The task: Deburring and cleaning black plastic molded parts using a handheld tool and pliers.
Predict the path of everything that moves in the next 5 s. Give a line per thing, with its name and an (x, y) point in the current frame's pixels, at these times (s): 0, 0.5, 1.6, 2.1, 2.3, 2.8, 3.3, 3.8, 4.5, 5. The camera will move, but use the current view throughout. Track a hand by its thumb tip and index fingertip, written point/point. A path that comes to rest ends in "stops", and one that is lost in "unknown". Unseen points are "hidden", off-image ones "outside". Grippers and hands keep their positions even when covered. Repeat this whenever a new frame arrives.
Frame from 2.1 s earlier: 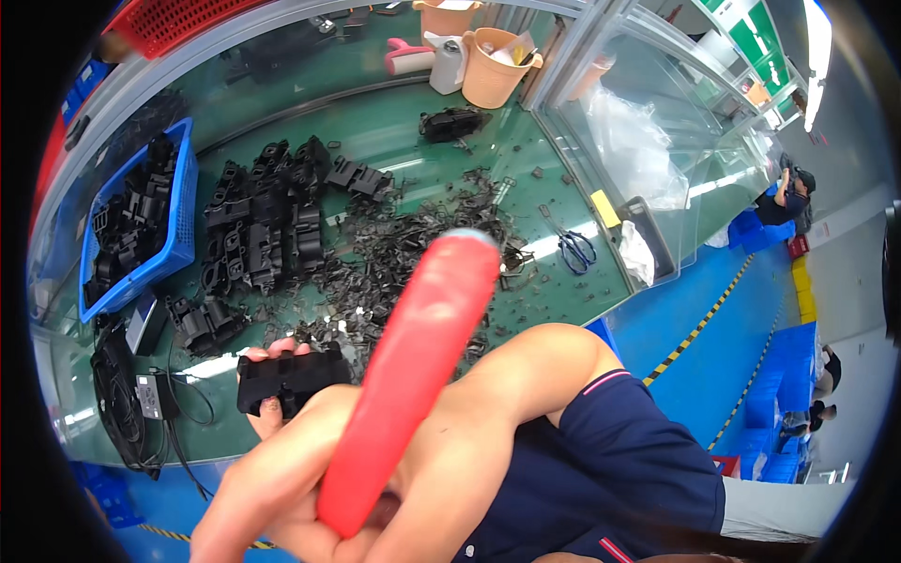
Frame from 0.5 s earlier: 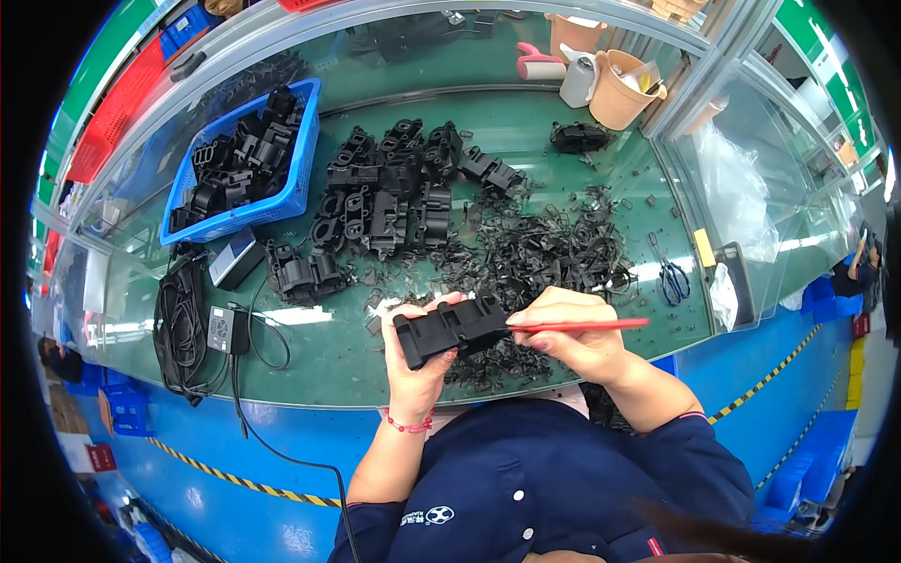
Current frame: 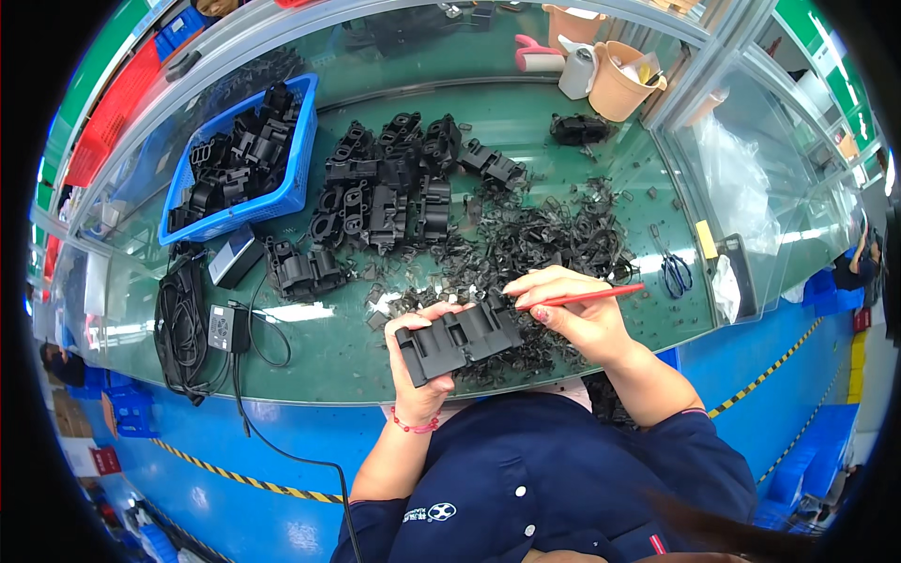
black plastic molded part: (459, 339) (458, 345) (450, 339) (456, 346) (455, 346) (459, 347) (462, 330) (490, 347) (498, 351) (480, 334)
red-handled deburring knife: (577, 298) (568, 300) (559, 278) (559, 297) (563, 290) (544, 340) (582, 245) (550, 291) (536, 335) (551, 310)
left hand: (453, 390)/(418, 318) (427, 378)/(427, 318) (462, 370)/(413, 342) (485, 371)/(427, 355) (485, 369)/(429, 357) (484, 370)/(427, 347) (448, 350)/(420, 299) (486, 349)/(466, 309) (500, 344)/(481, 307) (505, 349)/(476, 296)
right hand: (533, 316)/(522, 305) (521, 327)/(509, 319) (528, 291)/(512, 294) (522, 309)/(510, 307) (526, 302)/(512, 301) (526, 312)/(515, 306) (555, 242)/(551, 232) (510, 311)/(499, 299) (499, 319)/(492, 316) (509, 340)/(499, 333)

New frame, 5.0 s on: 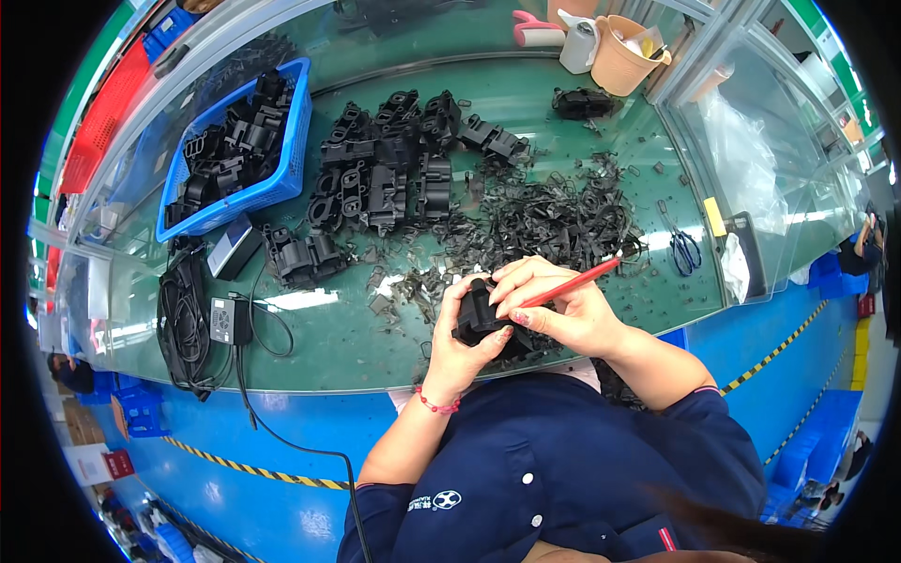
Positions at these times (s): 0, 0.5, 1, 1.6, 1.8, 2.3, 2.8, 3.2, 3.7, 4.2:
black plastic molded part: (486, 315) (472, 315) (484, 308) (474, 309) (448, 300) (448, 290) (447, 290) (442, 291) (449, 299) (445, 305)
red-handled deburring knife: (560, 289) (542, 363) (549, 335) (592, 261) (588, 274) (559, 287) (554, 283) (548, 298) (546, 283) (588, 233)
left hand: (512, 330)/(481, 276) (509, 329)/(466, 274) (513, 307)/(488, 265) (488, 337)/(451, 269) (436, 292)/(419, 265) (412, 292)/(427, 269) (420, 302)/(425, 268) (427, 303)/(410, 274) (457, 316)/(423, 293) (428, 324)/(412, 285)
right hand: (517, 321)/(506, 315) (506, 333)/(496, 325) (510, 300)/(504, 286) (545, 249)/(535, 238) (544, 275)/(528, 269) (514, 300)/(501, 290) (502, 300)/(494, 293) (498, 306)/(492, 295) (506, 283)/(501, 270) (551, 224)/(543, 214)

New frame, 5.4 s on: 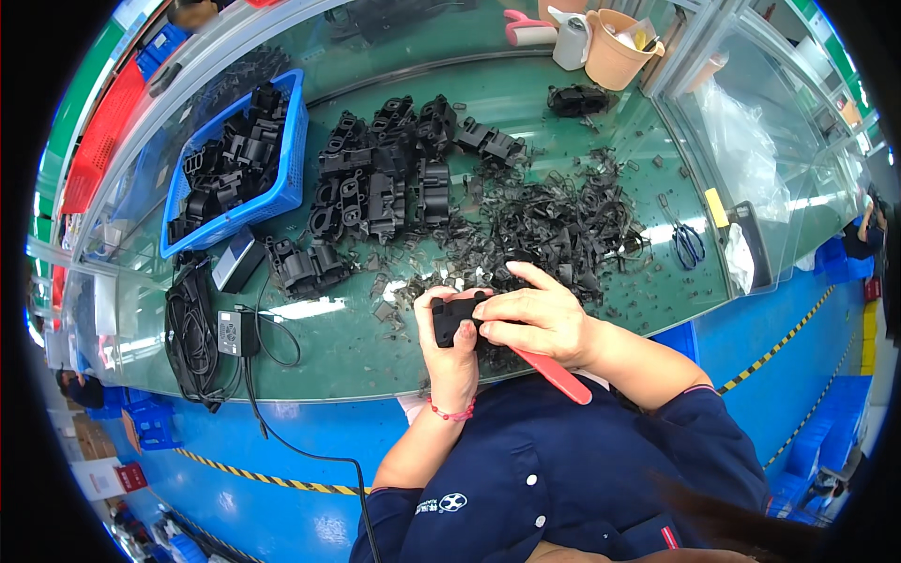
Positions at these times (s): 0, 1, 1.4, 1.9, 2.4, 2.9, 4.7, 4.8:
black plastic molded part: (460, 320) (457, 308) (457, 309) (481, 322) (477, 323) (460, 319) (480, 312) (480, 312)
red-handled deburring knife: (545, 366) (554, 295) (540, 334) (580, 242) (547, 274) (525, 330) (576, 246) (576, 246)
left hand: (471, 325)/(447, 287) (478, 313)/(433, 293) (479, 313)/(435, 292) (477, 321)/(447, 285) (467, 313)/(450, 284) (481, 317)/(449, 288) (474, 324)/(445, 269) (475, 326)/(446, 267)
right hand: (498, 338)/(488, 330) (507, 310)/(499, 303) (503, 315)/(497, 303) (540, 242)/(533, 234) (509, 307)/(497, 304) (494, 316)/(490, 311) (532, 260)/(520, 254) (531, 263)/(519, 257)

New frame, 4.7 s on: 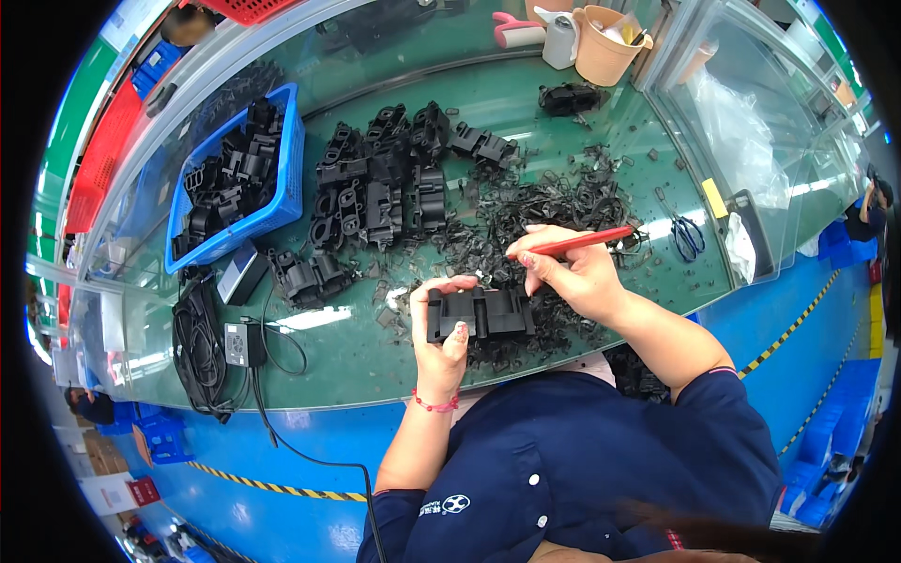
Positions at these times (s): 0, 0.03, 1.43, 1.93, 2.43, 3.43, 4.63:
red-handled deburring knife: (570, 243) (570, 244) (562, 258) (530, 276) (517, 289) (515, 274) (519, 294)
left hand: (472, 326)/(443, 273) (473, 327)/(444, 271) (462, 323)/(448, 283) (504, 333)/(469, 290) (513, 338)/(480, 294) (508, 327)/(474, 284) (488, 319)/(447, 270)
right hand: (526, 260)/(515, 254) (526, 262)/(514, 257) (526, 284)/(516, 277) (503, 302)/(501, 300) (509, 305)/(507, 298) (501, 298)/(504, 294) (503, 297)/(506, 292)

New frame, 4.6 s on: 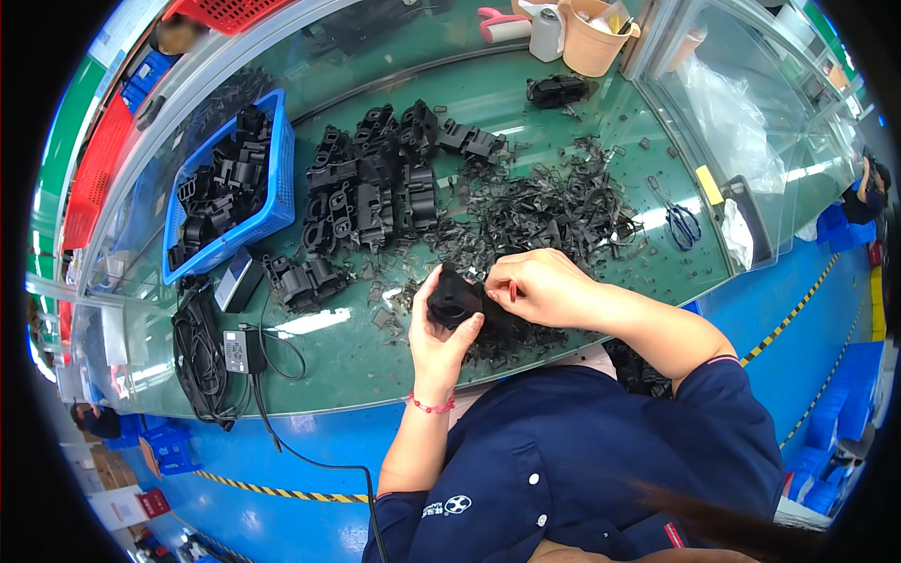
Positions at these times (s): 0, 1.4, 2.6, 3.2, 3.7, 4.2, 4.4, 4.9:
black plastic molded part: (459, 304) (436, 307) (441, 311) (435, 307) (435, 309) (446, 317) (454, 317) (437, 315)
red-handled deburring knife: (512, 290) (532, 282) (534, 306) (555, 271) (548, 302) (541, 321) (537, 331) (541, 281)
left hand: (481, 316)/(439, 269) (427, 310)/(407, 285) (440, 315)/(413, 289) (441, 318)/(421, 276) (446, 322)/(412, 274) (478, 339)/(411, 282) (483, 340)/(418, 283) (453, 329)/(412, 278)
right hand: (496, 294)/(499, 288) (495, 296)/(492, 295) (498, 297)/(491, 285) (507, 274)/(512, 273) (503, 295)/(501, 287) (509, 307)/(509, 300) (517, 310)/(519, 305) (521, 261)/(524, 257)

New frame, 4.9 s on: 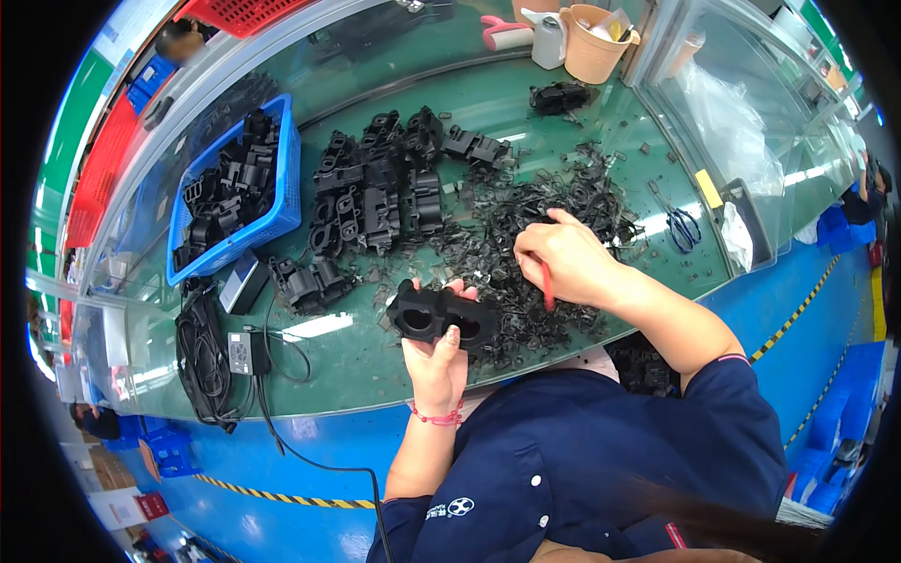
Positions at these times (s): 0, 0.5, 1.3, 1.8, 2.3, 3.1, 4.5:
black plastic molded part: (443, 315) (430, 310) (438, 324) (446, 289) (444, 283) (439, 281) (443, 304)
red-handled deburring knife: (545, 281) (552, 281) (556, 297) (542, 334) (536, 336) (527, 340) (536, 346)
left hand: (460, 328)/(419, 278) (443, 327)/(410, 278) (455, 354)/(394, 288) (410, 311)/(438, 263) (410, 313)/(426, 252) (404, 307)/(437, 253) (425, 321)/(436, 281)
right hand: (525, 262)/(529, 258) (511, 289)/(499, 288) (504, 294)/(485, 285) (494, 332)/(495, 312) (490, 326)/(487, 307) (480, 330)/(481, 312) (490, 335)/(487, 318)

